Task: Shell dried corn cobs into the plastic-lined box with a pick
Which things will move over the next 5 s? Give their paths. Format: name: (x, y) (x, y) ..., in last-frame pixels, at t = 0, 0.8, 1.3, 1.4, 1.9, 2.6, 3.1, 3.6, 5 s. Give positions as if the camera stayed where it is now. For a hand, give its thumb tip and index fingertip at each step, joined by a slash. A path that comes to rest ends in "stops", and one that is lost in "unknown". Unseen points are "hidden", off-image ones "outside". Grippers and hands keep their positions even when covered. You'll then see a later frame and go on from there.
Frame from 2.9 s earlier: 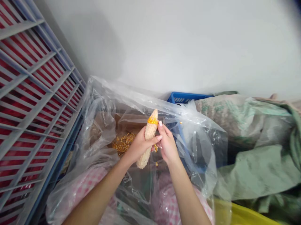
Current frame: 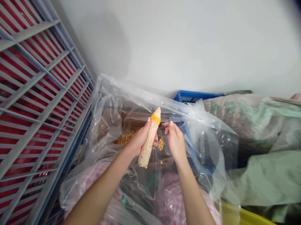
mostly shelled corn cob: (150, 137) (146, 136) (145, 140) (144, 140) (142, 133) (142, 142) (138, 140) (139, 141) (143, 125)
green-handled metal pick: (169, 124) (166, 132) (160, 132) (157, 133) (165, 132) (158, 134) (155, 135) (157, 137) (168, 132)
left hand: (150, 118)/(157, 134) (154, 136)/(151, 131) (152, 137)/(152, 134) (152, 136)/(152, 135) (154, 135)/(150, 129) (146, 143)/(147, 138) (142, 141)/(144, 137) (141, 142)/(143, 136) (153, 126)/(146, 124)
right hand: (169, 123)/(162, 127) (166, 134)/(165, 138) (160, 130)/(158, 137) (157, 130)/(157, 139) (163, 132)/(161, 131) (157, 134)/(158, 138) (154, 134)/(154, 140) (157, 133)/(155, 144) (166, 130)/(163, 132)

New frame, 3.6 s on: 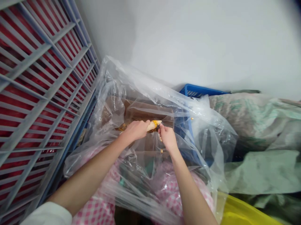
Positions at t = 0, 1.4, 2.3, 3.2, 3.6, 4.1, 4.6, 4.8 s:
mostly shelled corn cob: (142, 129) (148, 114) (153, 124) (151, 123) (153, 122) (158, 130) (155, 122) (156, 123)
green-handled metal pick: (160, 126) (173, 122) (175, 126) (175, 123) (176, 123) (173, 116) (177, 123) (171, 123)
left hand: (144, 130)/(147, 125) (158, 115)/(151, 113) (157, 126)/(155, 123) (162, 123)/(158, 121) (163, 123)/(160, 119) (169, 128)/(165, 128) (167, 118)/(163, 118) (166, 123)/(161, 121)
right hand: (161, 123)/(157, 133) (172, 120)/(168, 122) (174, 125)/(173, 130) (174, 120)/(170, 124) (173, 121)/(170, 125) (176, 117)/(173, 126) (174, 120)/(171, 127) (172, 122)/(170, 128)

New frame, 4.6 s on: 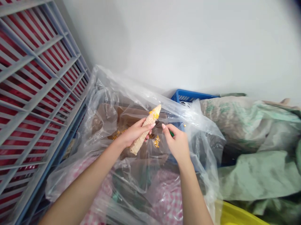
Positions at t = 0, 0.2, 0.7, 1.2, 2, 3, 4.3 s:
mostly shelled corn cob: (145, 130) (147, 131) (146, 133) (140, 127) (141, 133) (145, 134) (140, 137)
green-handled metal pick: (167, 129) (162, 130) (164, 129) (157, 134) (147, 141) (151, 138) (146, 140)
left hand: (156, 125)/(153, 126) (157, 131)/(152, 128) (156, 128)/(152, 125) (138, 110)/(144, 118) (136, 109)/(143, 119) (142, 111)/(146, 117) (135, 120)/(137, 117)
right hand: (163, 127)/(162, 134) (162, 129)/(161, 135) (168, 126)/(167, 134) (153, 130)/(149, 136) (137, 136)/(139, 142) (141, 143)/(143, 141) (137, 146)/(137, 143)

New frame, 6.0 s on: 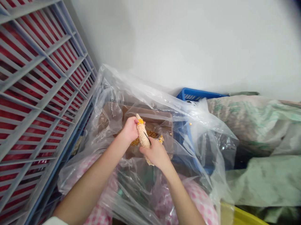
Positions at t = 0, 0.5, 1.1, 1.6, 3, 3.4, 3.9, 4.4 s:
left hand: (141, 123)/(140, 119) (141, 119)/(142, 118) (143, 120)/(144, 120) (144, 121)/(144, 119) (146, 118)/(148, 117) (143, 121)/(144, 118) (145, 121)/(145, 119) (146, 123)/(146, 119)
right hand: (142, 148)/(143, 146) (143, 147)/(144, 144) (144, 146)/(146, 143) (144, 146)/(148, 143) (149, 145)/(152, 142) (147, 149)/(150, 145) (149, 147)/(152, 144) (149, 147)/(152, 144)

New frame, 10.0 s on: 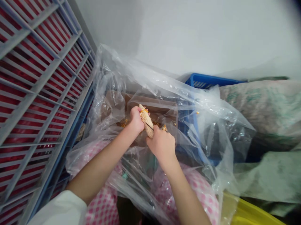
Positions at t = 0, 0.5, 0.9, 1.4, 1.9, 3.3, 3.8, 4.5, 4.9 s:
mostly shelled corn cob: (150, 128) (151, 128) (152, 126) (153, 120) (151, 120) (152, 122) (151, 121) (153, 120) (156, 120)
green-handled metal pick: (151, 128) (154, 128) (155, 126) (161, 126) (155, 125) (158, 125) (155, 124) (157, 122) (160, 124)
left hand: (142, 109)/(144, 107) (143, 110)/(146, 108) (145, 107)/(149, 106) (147, 95)/(151, 99) (146, 99)/(147, 95) unknown
right hand: (151, 137)/(154, 133) (153, 136)/(155, 133) (152, 135)/(156, 132) (150, 127)/(154, 123) (150, 129)/(154, 119) (152, 128)/(152, 123) (149, 128)/(150, 122) (154, 129)/(157, 119) (155, 129)/(158, 120)

